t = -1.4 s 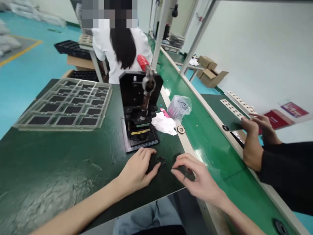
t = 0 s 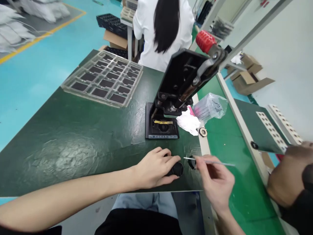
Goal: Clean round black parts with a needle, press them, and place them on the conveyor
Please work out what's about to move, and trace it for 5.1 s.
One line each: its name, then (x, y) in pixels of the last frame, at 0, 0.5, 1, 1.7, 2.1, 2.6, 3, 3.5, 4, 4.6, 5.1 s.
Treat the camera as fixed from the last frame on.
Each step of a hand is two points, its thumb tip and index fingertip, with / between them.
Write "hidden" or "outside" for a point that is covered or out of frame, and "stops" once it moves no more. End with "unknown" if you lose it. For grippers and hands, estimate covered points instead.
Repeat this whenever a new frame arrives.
round black part: (177, 169) (177, 168) (177, 168) (175, 167) (184, 168) (175, 168) (175, 169) (173, 164) stops
thin metal needle: (208, 161) (195, 170) (193, 173) (187, 164) (199, 164) (192, 163) (208, 158) (203, 161) (199, 158) (202, 162) (195, 161)
left hand: (178, 178)/(179, 159) (174, 174)/(178, 161) (173, 174)/(178, 162) (173, 173)/(175, 163) (173, 168)/(174, 163) (176, 176)/(179, 159) (176, 175)/(177, 162) (176, 166)/(174, 153) (173, 173)/(180, 159) (172, 168)/(177, 157) (172, 170)/(177, 158)
right hand: (196, 159)/(194, 163) (186, 165)/(189, 175) (181, 168)/(183, 176) (180, 164)/(182, 173) (192, 162)/(186, 168) (183, 163)/(179, 168) (202, 157)/(193, 158) (193, 165)/(210, 157) (193, 164)/(195, 160) (195, 162)/(196, 161) (194, 161)/(193, 161)

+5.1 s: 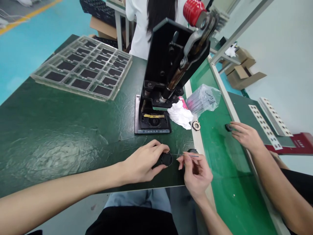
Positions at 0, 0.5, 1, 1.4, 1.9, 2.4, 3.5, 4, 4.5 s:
round black part: (166, 159) (166, 160) (165, 159) (166, 159) (153, 119) (153, 120) hidden (140, 108) (141, 113)
thin metal needle: (186, 155) (183, 157) (181, 155) (187, 146) (194, 155) (219, 169) hidden hidden (162, 132)
press lever with red handle: (194, 12) (194, 12) (194, 12) (194, 12) (194, 12) (194, 12) hidden hidden (184, 3)
left hand: (163, 166)/(168, 154) (163, 165)/(169, 151) (164, 165)/(169, 150) (164, 165)/(166, 152) (155, 127)/(152, 116) (154, 128)/(150, 114) unknown
right hand: (185, 156)/(184, 156) (183, 159)/(182, 158) (174, 156)/(171, 156) (178, 148)/(178, 155) (190, 150)/(178, 151) (208, 154)/(211, 136) unknown

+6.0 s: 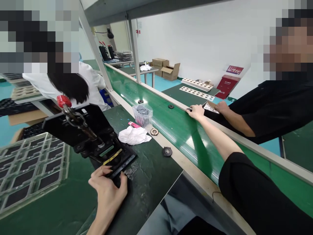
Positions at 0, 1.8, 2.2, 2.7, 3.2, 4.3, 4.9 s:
round black part: (167, 151) (136, 177) (139, 179) (159, 174) hidden (153, 175) (154, 176)
thin metal needle: hidden (176, 148) (176, 144) (149, 146) (128, 147) (151, 161) (150, 166)
left hand: (122, 172)/(111, 175) (136, 186)/(146, 175) (143, 180)/(140, 170) (155, 187)/(152, 175) (155, 187)/(152, 178) (155, 185)/(142, 172) (154, 184)/(143, 173)
right hand: (187, 109)/(190, 108) (171, 148)/(166, 150) (172, 147)/(172, 151) (141, 154)/(138, 155) (122, 155)/(126, 155) (147, 169)/(150, 171) (147, 171)/(147, 175)

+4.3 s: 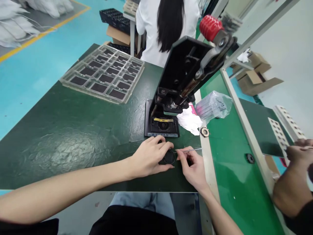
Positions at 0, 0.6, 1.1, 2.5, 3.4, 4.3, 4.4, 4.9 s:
round black part: (169, 157) (169, 158) (169, 157) (171, 159) (172, 159) (175, 160) (175, 159) (178, 161)
thin metal needle: (186, 151) (183, 153) (203, 142) (185, 154) (186, 157) (188, 153) (190, 150) (173, 121)
left hand: (171, 168)/(170, 149) (172, 167)/(171, 150) (171, 168)/(170, 150) (170, 169)/(173, 150) (170, 169)/(173, 151) (170, 168)/(173, 150) (171, 166)/(173, 151) (170, 165)/(173, 155)
right hand: (178, 152)/(177, 156) (177, 153)/(174, 156) (194, 142)/(188, 146) (190, 153)/(181, 154) (188, 155)/(181, 157) (184, 152)/(177, 153) (184, 149)/(177, 149) (169, 121)/(164, 124)

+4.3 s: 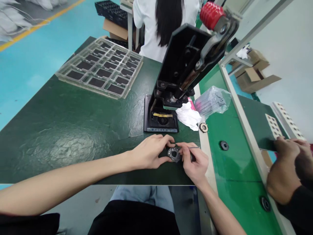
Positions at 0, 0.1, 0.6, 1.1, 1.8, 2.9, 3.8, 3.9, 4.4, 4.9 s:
round black part: (174, 154) (174, 153) (177, 155) (178, 154) (182, 155) (177, 156) stops
thin metal needle: (187, 147) (189, 144) (172, 115) (197, 116) (198, 149) (194, 150) (187, 150) (187, 150) (245, 165) (217, 160)
left hand: (170, 161)/(172, 145) (170, 160)/(173, 145) (170, 159)/(172, 149) (170, 160)/(173, 148) (177, 162)/(179, 149) (177, 164)/(178, 149) (177, 164)/(178, 148) (176, 164)/(177, 150) stops
right hand: (183, 146)/(176, 147) (183, 143)/(176, 143) (168, 115)/(164, 119) (189, 114)/(182, 115) (194, 146)/(191, 153) (188, 148)/(186, 152) (181, 153)/(180, 156) (181, 152)/(181, 156) (222, 155)/(219, 153) (201, 156)/(198, 155)

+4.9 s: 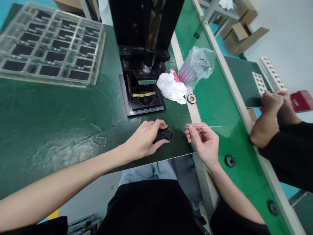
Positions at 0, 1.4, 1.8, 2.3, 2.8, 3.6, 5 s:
round black part: (166, 134) (166, 134) (165, 134) (166, 131) (152, 107) (147, 100) (146, 101)
round black part: (230, 161) (230, 161) (230, 161) (230, 161) (225, 156) (199, 131) (194, 116)
thin metal needle: (204, 127) (181, 125) (212, 128) (257, 205) (231, 167) (208, 136) hidden
left hand: (167, 141)/(166, 128) (167, 141)/(166, 130) (165, 140)/(164, 128) (164, 135)/(163, 119) (155, 116)/(144, 99) (150, 106)/(139, 94) (149, 110)/(128, 98)
right hand: (189, 127)/(187, 127) (169, 127)/(170, 132) (196, 126)/(191, 125) (247, 192)/(245, 187) (211, 154)/(219, 145) (196, 134)/(204, 125) unknown

